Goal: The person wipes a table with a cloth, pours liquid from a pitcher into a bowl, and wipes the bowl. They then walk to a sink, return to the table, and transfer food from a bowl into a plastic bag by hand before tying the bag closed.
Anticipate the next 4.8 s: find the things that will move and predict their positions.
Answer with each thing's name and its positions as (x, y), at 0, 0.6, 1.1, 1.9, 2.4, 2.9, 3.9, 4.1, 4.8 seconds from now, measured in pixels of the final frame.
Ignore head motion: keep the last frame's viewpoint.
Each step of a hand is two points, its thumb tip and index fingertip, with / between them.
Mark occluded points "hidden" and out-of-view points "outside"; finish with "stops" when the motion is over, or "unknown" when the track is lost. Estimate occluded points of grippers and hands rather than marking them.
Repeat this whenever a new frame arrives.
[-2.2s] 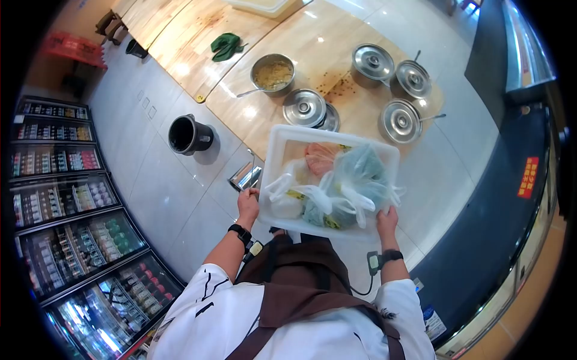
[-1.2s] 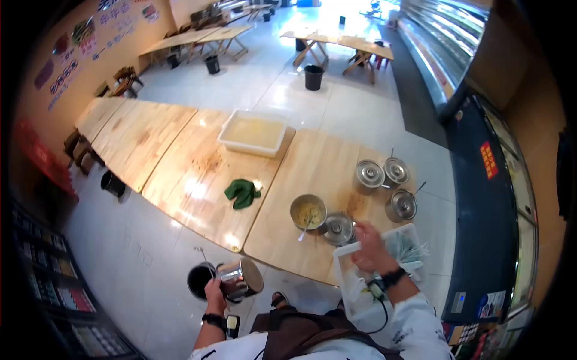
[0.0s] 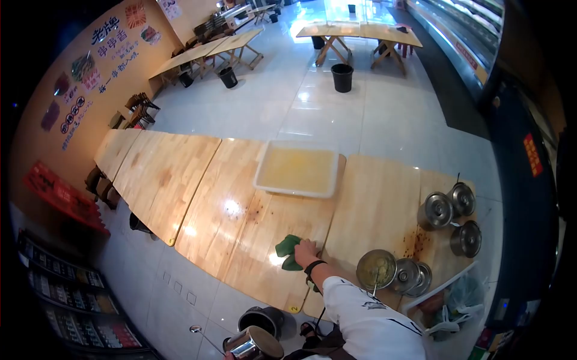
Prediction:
empty stainless steel pot: (254, 346) (235, 334) (220, 305) (260, 312) (266, 308) (276, 306) (307, 285) (288, 301) (293, 308)
long-handled small steel ladle: (209, 340) (201, 287) (162, 274) (251, 284) (336, 309) (337, 310) (328, 304) (319, 311) outside
green cloth: (289, 251) (225, 307) (267, 328) (322, 298) (294, 329) (309, 326) (325, 312) (325, 316) (251, 331)
left hand: (230, 353)/(238, 352) (211, 315)/(219, 319) (180, 301)/(193, 299) (254, 321)/(252, 322) (302, 336)/(297, 331) (309, 334)/(304, 327) (282, 350)/(258, 348) (280, 323)/(294, 315) (292, 311)/(306, 312)
right hand: (299, 249)/(298, 247) (228, 336)/(216, 324) (262, 295)/(238, 290) (258, 330)/(286, 291) (292, 312)/(298, 291) (307, 306)/(310, 296) (335, 298)/(342, 289) (320, 306)/(331, 297) outside/(248, 358)

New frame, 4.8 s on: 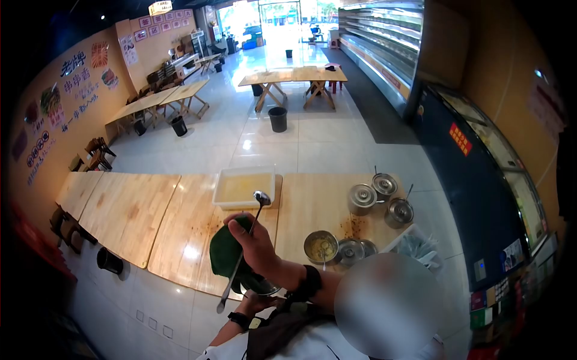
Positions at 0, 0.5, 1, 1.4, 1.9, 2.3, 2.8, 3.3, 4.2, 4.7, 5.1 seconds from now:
empty stainless steel pot: (260, 281) (247, 259) (251, 257) (253, 261) (270, 271) (256, 265) (257, 257) (271, 262) (272, 254) (261, 248) (264, 254)
long-handled small steel ladle: (242, 253) (274, 240) (296, 248) (278, 275) (281, 289) (290, 267) (292, 267) (289, 269) (284, 276) (298, 263) (301, 276)
green cloth: (227, 252) (249, 267) (249, 266) (248, 270) (264, 271) (263, 267) (269, 263) (267, 253) (274, 252) (265, 262) (270, 263)
left hand: (259, 281)/(271, 282) (251, 275)/(258, 268) (250, 273)/(258, 270) (248, 278)/(257, 274) (256, 286)/(265, 285) (251, 281)/(255, 278) (247, 274)/(252, 268) (257, 277)/(265, 273) (260, 271)/(267, 266) (248, 266)/(252, 258) (252, 270)/(257, 266)
right hand: (233, 220)/(228, 220) (271, 233)/(260, 238) (287, 245)/(283, 251) (272, 276)/(266, 272) (271, 290)/(262, 286) (284, 266)/(284, 264) (278, 261)/(273, 264) (282, 270)/(276, 263) (276, 266)/(273, 261) (298, 255)/(289, 259) (298, 273)/(291, 273)

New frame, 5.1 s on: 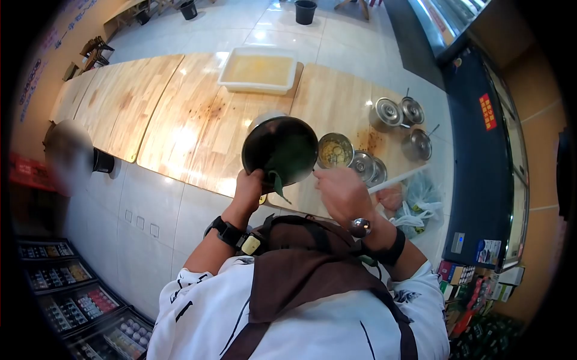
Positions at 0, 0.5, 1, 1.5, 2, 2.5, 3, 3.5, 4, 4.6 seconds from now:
empty stainless steel pot: (280, 149) (223, 191) (221, 196) (271, 183) (291, 188) (285, 149) (275, 145) (277, 169) (297, 178) (298, 173)
long-handled small steel ladle: (331, 191) (304, 191) (293, 142) (310, 134) stops
green cloth: (284, 162) (229, 197) (231, 209) (270, 197) (269, 161) (316, 131) (299, 145) (336, 163) (362, 120) (362, 120)
left hand: (262, 168)/(269, 163) (219, 211)/(223, 208) (214, 215)/(219, 213) (247, 192)/(243, 177) (272, 185)/(278, 180) (272, 168)/(274, 153) (264, 162)/(273, 163) (272, 187)/(277, 192) (290, 191)/(292, 195) (280, 212)/(275, 218)
right hand: (330, 186)/(322, 185) (303, 178)/(301, 179) (281, 143)/(282, 137) (278, 205)/(270, 198) (284, 167)/(278, 148) (310, 141)/(330, 124) (306, 156)/(323, 140) (363, 157)/(360, 153) (391, 226)/(388, 225) (390, 232)/(390, 229)

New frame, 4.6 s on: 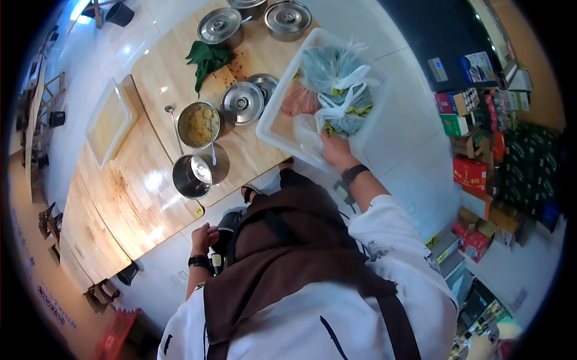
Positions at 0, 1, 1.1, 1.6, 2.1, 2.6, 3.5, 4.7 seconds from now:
green cloth: (208, 59) (208, 59) (208, 59) (208, 59) (208, 59) (208, 59) (208, 59) (194, 62)
white plastic bag of ingredients: (309, 132) (338, 130) (322, 132) (297, 125) (269, 134) (231, 140) (292, 136) (227, 115)
left hand: (208, 221)/(212, 225) (205, 203)/(208, 203) (203, 204)/(206, 204) (186, 209)/(190, 207) (195, 178)/(197, 163) (227, 163)/(224, 155) (107, 234)/(110, 225) (178, 117)/(179, 115)
right hand: (325, 144)/(324, 139) (352, 131)/(340, 126) (334, 134)/(328, 129) (317, 134)/(320, 129) (303, 145)/(294, 138) (263, 166)/(261, 156) (301, 115)/(298, 103) (185, 71)/(189, 70)

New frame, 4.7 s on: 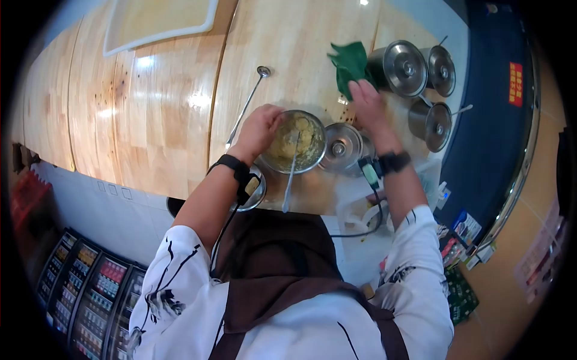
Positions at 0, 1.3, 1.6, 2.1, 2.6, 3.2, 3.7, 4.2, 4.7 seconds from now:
green cloth: (351, 67) (327, 124) (323, 118) (317, 103) (318, 123) (319, 116) (315, 129) (318, 125) (301, 142)
steel pot of minced garlic: (293, 141) (290, 110) (289, 109) (292, 110) (293, 105) (299, 110) (300, 102) (307, 98) (307, 96)
left hand: (283, 116)/(285, 111) (271, 84)/(270, 87) (270, 81)/(269, 70) (276, 85)/(281, 77) (266, 87)/(267, 81) (283, 84)/(286, 77) (272, 85)/(272, 81) (281, 76)/(287, 68) (286, 76)/(288, 68)
right hand: (351, 85)/(354, 87) (310, 114)/(314, 120) (311, 100)/(317, 97) (312, 97)/(317, 94) (317, 104)/(319, 106) (320, 107)/(326, 100) (320, 112)/(324, 111) (319, 107)/(320, 106) (306, 120)/(293, 122)

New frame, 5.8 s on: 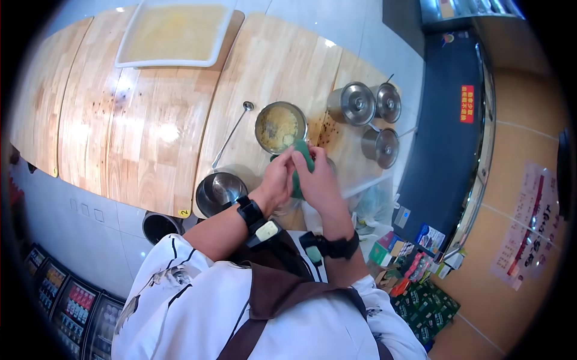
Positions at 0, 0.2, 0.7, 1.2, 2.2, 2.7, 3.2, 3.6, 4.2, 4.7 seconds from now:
green cloth: (301, 162) (280, 145) (278, 188) (307, 248) (356, 335) (364, 344) (351, 358) outside outside outside
left hand: (293, 146)/(308, 143) (281, 136)/(294, 131) (274, 159)/(296, 161) (296, 204)/(314, 204) (359, 329)/(361, 328) (366, 342)/(363, 345) (355, 359)/(353, 359) outside outside outside
right hand: (298, 151)/(309, 146) (274, 144)/(293, 130) (268, 194)/(292, 158) (321, 236)/(326, 239) (361, 335)/(364, 338) (365, 345)/(366, 348) (348, 358)/outside outside outside outside

